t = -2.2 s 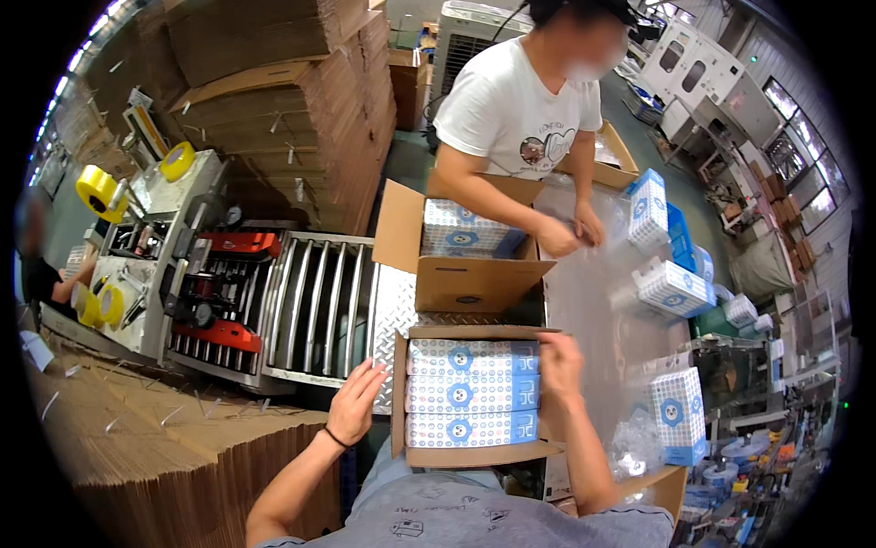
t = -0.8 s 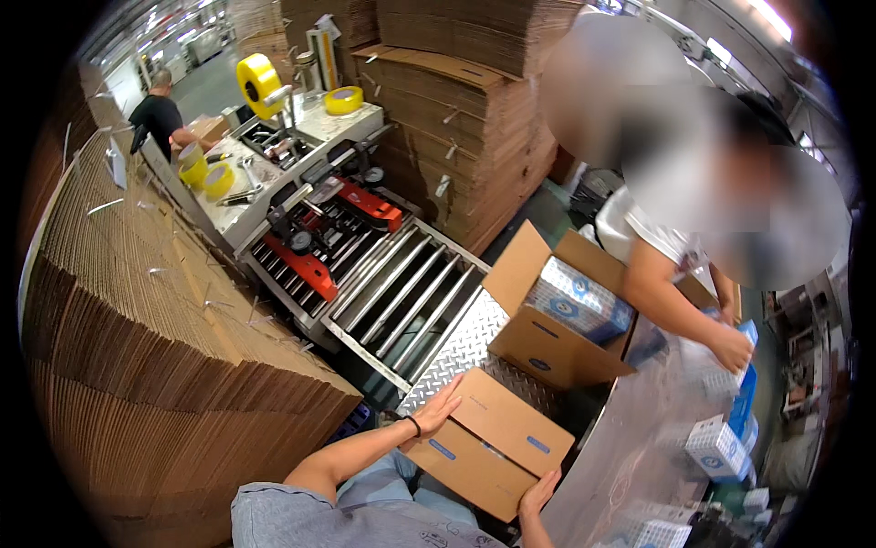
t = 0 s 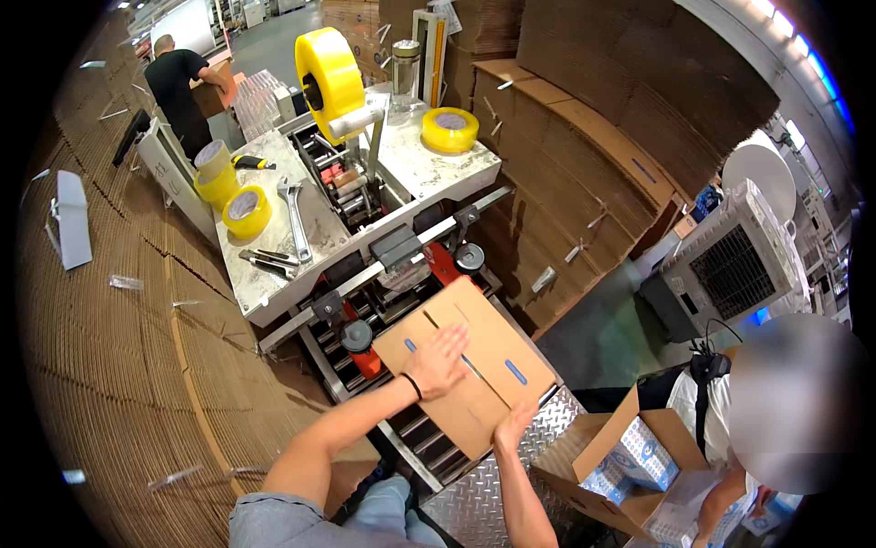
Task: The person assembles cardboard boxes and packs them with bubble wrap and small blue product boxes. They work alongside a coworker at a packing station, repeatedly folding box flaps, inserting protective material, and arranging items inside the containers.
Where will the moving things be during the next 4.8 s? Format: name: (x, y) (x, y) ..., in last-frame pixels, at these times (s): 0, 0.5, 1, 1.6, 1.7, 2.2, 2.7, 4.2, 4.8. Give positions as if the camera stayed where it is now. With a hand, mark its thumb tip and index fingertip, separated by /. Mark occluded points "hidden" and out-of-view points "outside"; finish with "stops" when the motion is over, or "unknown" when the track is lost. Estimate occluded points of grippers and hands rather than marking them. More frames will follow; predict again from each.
brown cardboard box: (465, 364) (422, 315) outside outside outside hidden hidden hidden hidden
brown cardboard box: hidden hidden hidden hidden hidden hidden outside (499, 537) outside
left hand: (469, 373)/(468, 338) (473, 370)/(475, 354) outside unknown
right hand: (524, 404)/(537, 398) (481, 400)/(492, 389) (482, 525)/(486, 513) (482, 544)/(484, 531) (492, 546)/(493, 535) outside outside outside outside

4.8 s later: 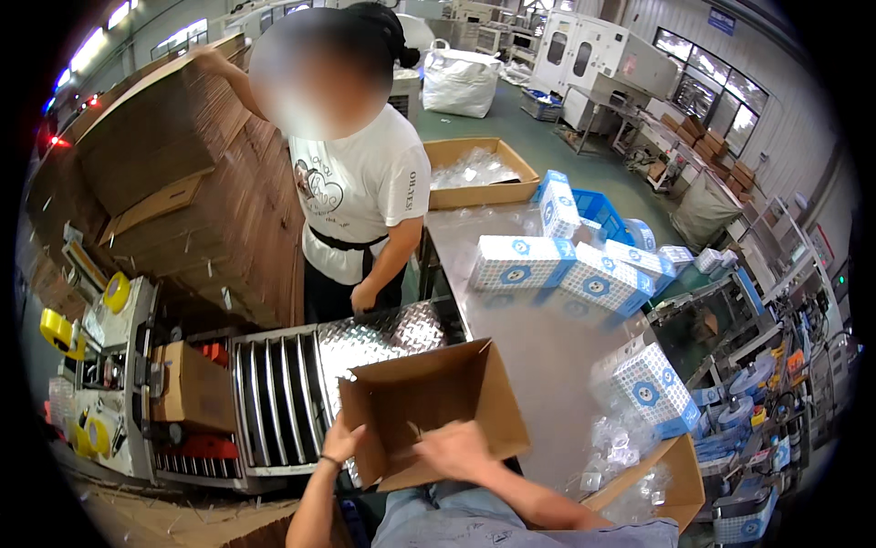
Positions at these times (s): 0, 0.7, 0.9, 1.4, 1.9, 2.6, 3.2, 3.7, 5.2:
brown cardboard box: (431, 411) (456, 430) stops
blue and white tissue pack: (523, 263) (533, 264) (522, 303) (563, 272) (418, 455) (437, 427) (437, 427) hidden hidden
blue and white tissue pack: (602, 281) (602, 281) (602, 281) (618, 311) (527, 308) (460, 443) (499, 428) hidden hidden
blue and white tissue pack: (637, 260) (637, 260) (637, 260) (637, 260) (637, 260) (637, 260) (566, 310) (626, 305) (449, 430)
blue and white tissue pack: hidden (675, 246) (675, 246) (675, 246) (675, 246) (675, 246) (675, 246) (597, 322) (453, 463)
left hand: (372, 425)/(358, 404) (472, 336)/(474, 304) (511, 331)/(519, 285) (521, 310)/(518, 261) (422, 466)/(427, 445) (466, 442)/(465, 428) (560, 348)/(578, 314) (524, 359)/(544, 318) (440, 429)/(435, 426)
right hand: (436, 444)/(438, 441) (527, 289)/(518, 257) (540, 305)/(539, 272) (599, 327)/(598, 289) (537, 357)/(526, 319) (515, 309)/(520, 299) (576, 343)/(578, 302) (577, 365)/(584, 317) (554, 390)/(552, 381)

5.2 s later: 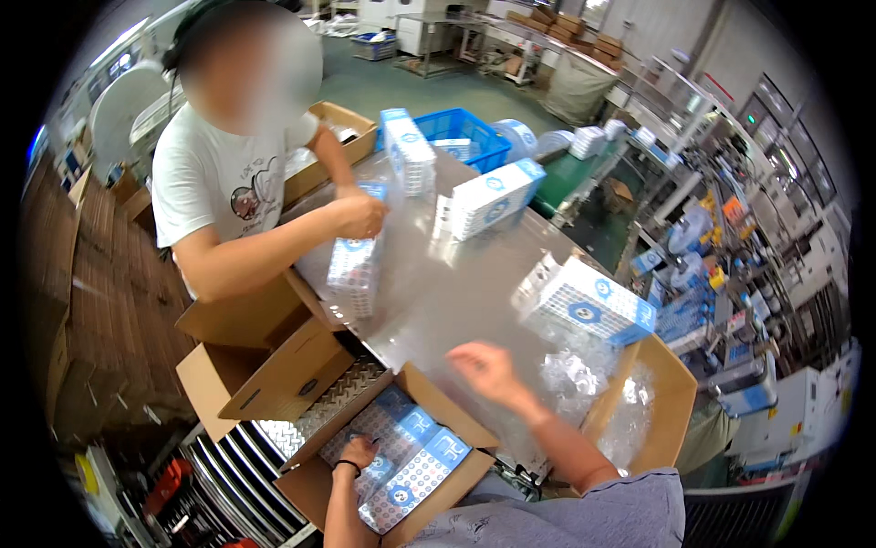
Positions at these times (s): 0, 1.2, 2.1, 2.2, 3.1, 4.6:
blue and white tissue pack: hidden hidden (581, 150) (581, 150) (581, 150) (512, 188)
small clear plastic piece: hidden (443, 383) (377, 449) (380, 453) hidden hidden
left hand: (385, 444)/(380, 441) (422, 382)/(421, 383) (382, 453)/(378, 445) (386, 455)/(382, 447) (446, 460)/(430, 437) (435, 453)/(433, 459)
right hand: (466, 370)/(459, 362) (474, 366)/(456, 367) (520, 314)/(512, 305) (542, 316)/(537, 305) (434, 382)/(423, 377) (529, 207)/(519, 185)

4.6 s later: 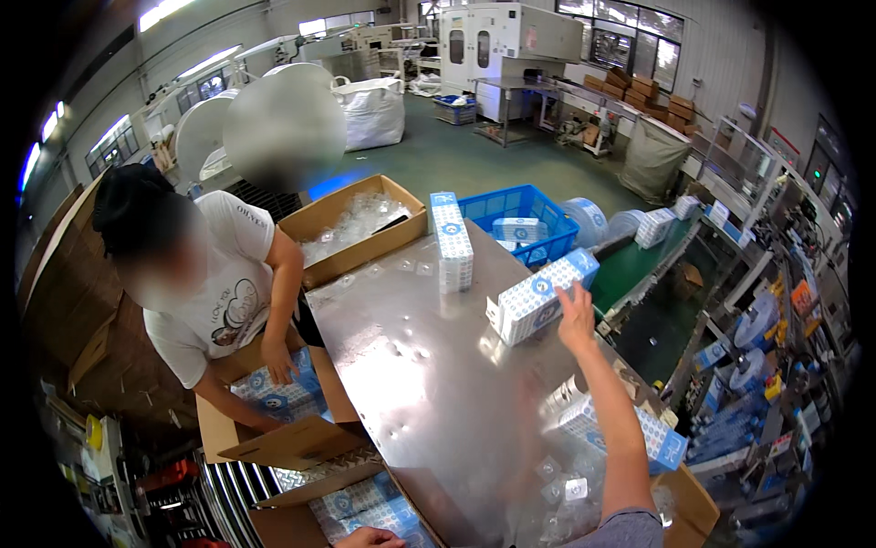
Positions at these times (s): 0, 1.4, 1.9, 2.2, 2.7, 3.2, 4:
brown cardboard box: (349, 514) (349, 514) (349, 514) (349, 514) (349, 514) (354, 532) (340, 534)
blue and white tissue pack: (545, 297) (321, 427) (312, 497) (310, 531) (370, 535) (358, 531) hidden
blue and white tissue pack: (656, 227) (568, 280) (457, 360) (460, 365) (335, 508) (340, 503) hidden
left hand: (400, 542)/(400, 546) (320, 467)/(307, 425) (305, 533)/(282, 495) (342, 541)/(323, 510) outside/(367, 528) outside/(320, 525) outside/(334, 535)
right hand: (569, 315)/(560, 290) (598, 281)/(591, 260) (468, 380)/(455, 323) (491, 353)/(474, 355) (368, 506)/(319, 497) (420, 508)/(420, 497) (396, 499)/(389, 493)

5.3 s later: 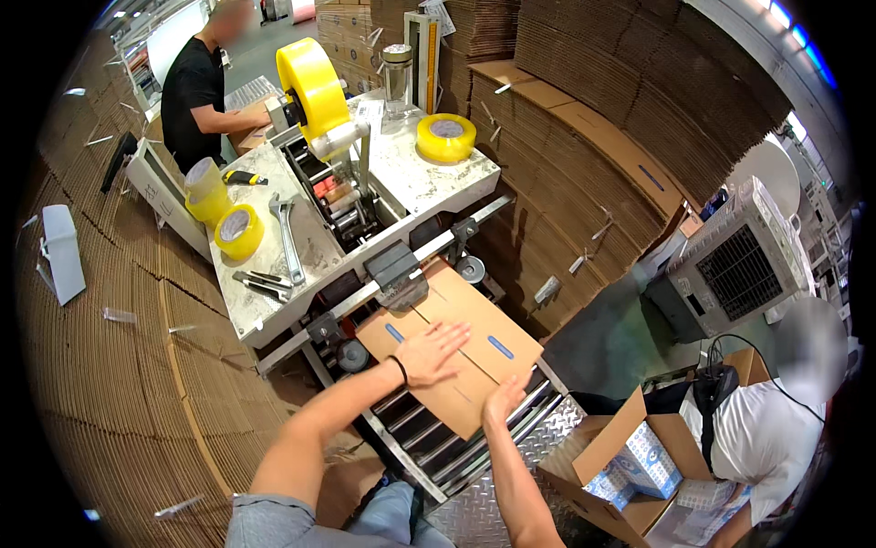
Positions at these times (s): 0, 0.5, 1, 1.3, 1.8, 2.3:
brown cardboard box: (449, 345) (403, 366) (403, 366) (403, 366) hidden hidden
left hand: (457, 371)/(462, 330) (512, 470)/(517, 456) unknown
right hand: (507, 376)/(527, 367) (477, 502)/(474, 494) (492, 534)/(494, 521) (479, 539)/(478, 526) outside outside

